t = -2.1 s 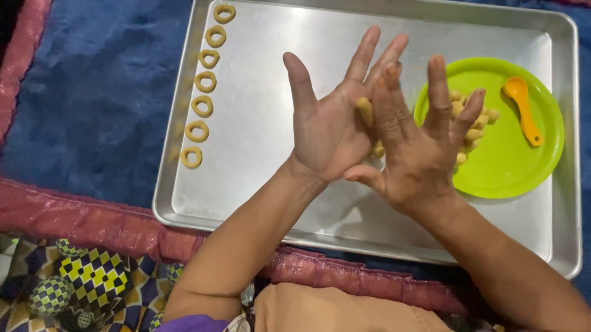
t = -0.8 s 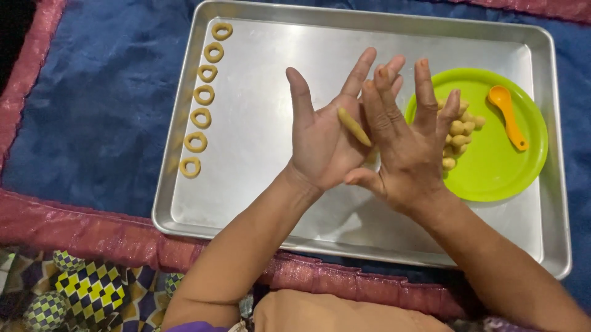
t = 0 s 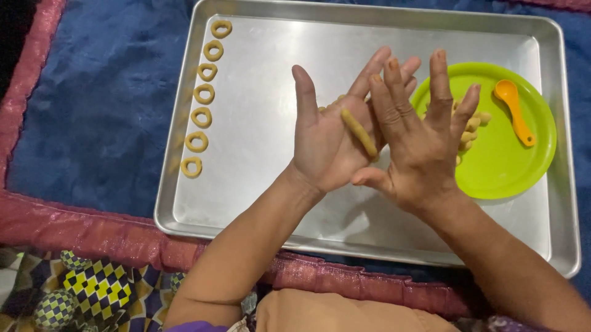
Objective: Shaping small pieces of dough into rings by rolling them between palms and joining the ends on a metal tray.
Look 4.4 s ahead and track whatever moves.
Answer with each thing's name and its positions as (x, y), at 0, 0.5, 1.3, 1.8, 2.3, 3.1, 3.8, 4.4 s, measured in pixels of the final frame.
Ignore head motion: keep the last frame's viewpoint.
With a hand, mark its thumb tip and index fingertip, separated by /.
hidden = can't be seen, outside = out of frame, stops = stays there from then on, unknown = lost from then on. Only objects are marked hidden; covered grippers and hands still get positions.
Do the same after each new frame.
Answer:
yellow dough piece: (359, 132) (347, 131) (331, 129) (327, 132) (324, 136) (377, 129) (371, 98) (381, 113)
left hand: (289, 72)/(391, 51) (290, 72)/(384, 49) (291, 76)/(385, 51) (288, 73)/(378, 49) (293, 73)/(389, 52) (373, 89)/(404, 78) (366, 86)/(361, 70) (368, 110)/(379, 97)
right hand: (348, 180)/(370, 80) (329, 202)/(329, 116) (326, 204)/(329, 127) (324, 200)/(325, 122) (321, 225)/(316, 143) (388, 111)/(392, 105) (391, 111)/(395, 95) (393, 105)/(399, 98)

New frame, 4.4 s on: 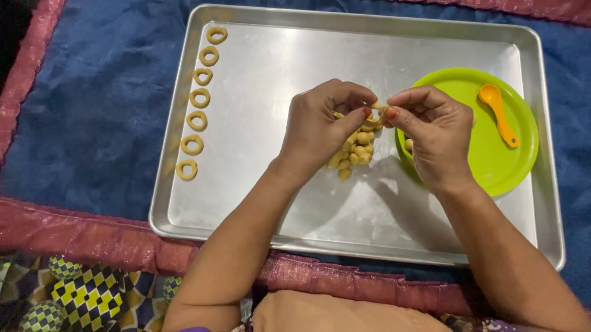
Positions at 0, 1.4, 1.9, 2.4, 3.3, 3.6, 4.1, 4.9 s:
yellow dough piece: (377, 115) (185, 185) (189, 181) (178, 197) stops
yellow dough piece: hidden hidden hidden hidden (348, 111) (328, 113) (334, 118) (319, 140)
left hand: (363, 112)/(373, 100) (181, 185)/(178, 170) (179, 184)/(188, 192) (189, 155)/(193, 146) (284, 70)/(328, 52) (259, 80)/(335, 44) (253, 87)/(341, 46) (261, 84)/(347, 48)
right hand: (387, 108)/(393, 102) (199, 179)/(202, 178) (203, 166)/(203, 167) (264, 145)/(257, 143) (357, 115)/(357, 99) (319, 176)/(330, 93) (327, 190)/(334, 103) (314, 215)/(310, 147)

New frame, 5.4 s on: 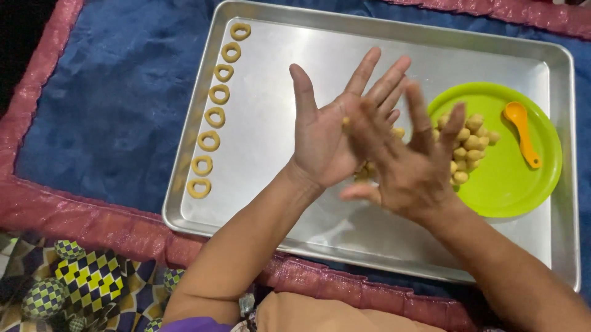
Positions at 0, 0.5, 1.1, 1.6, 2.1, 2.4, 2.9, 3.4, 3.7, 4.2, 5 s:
yellow dough piece: (347, 123) (353, 122) (359, 128) (336, 131) (336, 131) (346, 125) (381, 134) (378, 109) (388, 99) (395, 116) (301, 123)
left hand: (288, 73)/(380, 48) (290, 70)/(384, 49) (296, 68)/(392, 55) (297, 71)/(390, 55) (297, 70)/(393, 53) (295, 69)/(393, 54) (362, 81)/(413, 84) (382, 97)/(379, 81) (368, 88)/(362, 70) (380, 115)/(386, 104) (300, 120)/(296, 104)
right hand: (336, 194)/(345, 114) (335, 187)/(350, 102) (350, 189)/(359, 102) (329, 207)/(327, 130) (330, 205)/(328, 131) (334, 195)/(341, 105) (383, 126)/(393, 118) (374, 131)/(384, 102) (416, 114)/(413, 96) (411, 109)/(415, 99) (312, 115)/(310, 111)

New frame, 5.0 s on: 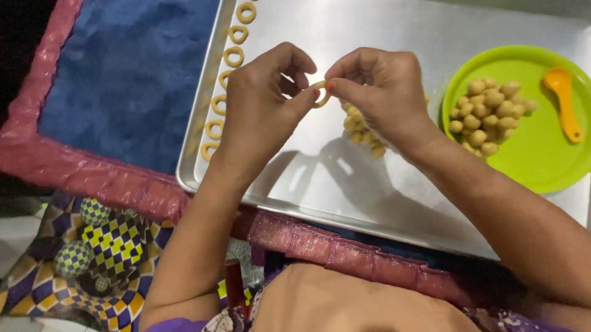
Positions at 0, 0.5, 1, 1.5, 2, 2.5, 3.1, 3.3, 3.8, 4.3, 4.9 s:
yellow dough piece: (319, 94) (218, 164) (216, 163) (215, 187) stops
yellow dough piece: hidden hidden hidden hidden hidden (383, 96) (402, 78) (378, 92) (376, 111) (366, 115) (366, 109)
left hand: (317, 92)/(313, 74) (205, 163)/(206, 146) (205, 161)/(201, 146) (313, 54)/outside (351, 32)/(362, 17) (344, 38)/(412, 12) (311, 44)/(414, 2) (309, 41)/outside (333, 51)/(423, 30) (328, 48)/(422, 29) (320, 52)/(413, 27)
right hand: (330, 87)/(327, 83) (227, 159)/(229, 158) (225, 155)/(230, 161) (413, 67)/(401, 63) (389, 106)/(379, 95) (370, 152)/(370, 107) (385, 150)/(411, 59) (367, 169)/(368, 99) (375, 199)/(369, 120) (356, 212)/(353, 135) (360, 192)/(362, 113)

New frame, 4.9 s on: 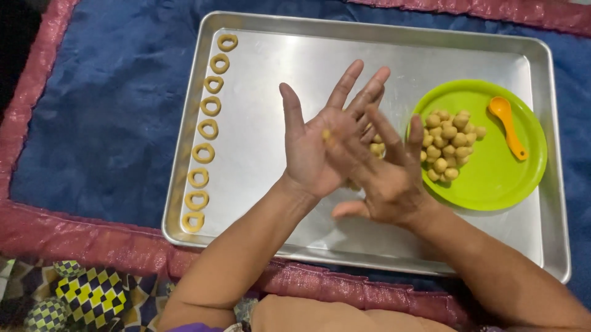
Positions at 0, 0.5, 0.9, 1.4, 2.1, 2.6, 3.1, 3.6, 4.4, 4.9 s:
yellow dough piece: (327, 136) (326, 145) (326, 152) (331, 139) (339, 138) (326, 148) hidden hidden (343, 139) (370, 144)
left hand: (279, 89)/(360, 63) (282, 96)/(362, 70) (276, 98)/(353, 66) (276, 93)/(359, 67) (282, 90)/(365, 68) (286, 91)/(369, 73) (288, 89)/(370, 75) (290, 90)/(377, 76) (290, 87)/(383, 76) (362, 108)/(391, 118)
right hand: (330, 213)/(324, 140) (331, 228)/(321, 147) (327, 229)/(320, 153) (329, 215)/(330, 131) (335, 208)/(336, 122) (328, 221)/(320, 147) (328, 207)/(329, 124) (325, 215)/(322, 139) (334, 204)/(339, 117) (383, 127)/(386, 121)

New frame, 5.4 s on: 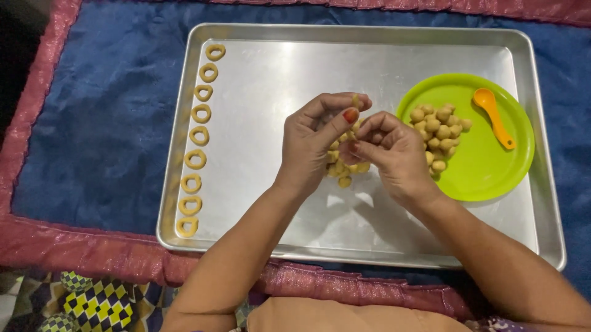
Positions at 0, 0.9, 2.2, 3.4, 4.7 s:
yellow dough piece: (356, 122) (356, 132) (225, 36) hidden (232, 42)
left hand: (358, 109)/(359, 101) (354, 132)/(357, 119) (219, 21)/(220, 26) (268, 10)/(257, 28) (260, 92)/(341, 55)
right hand: (350, 143)/(362, 133) (356, 128)/(365, 118) (242, 25)/(236, 22) (351, 115)/(342, 110) (311, 226)/(307, 148)

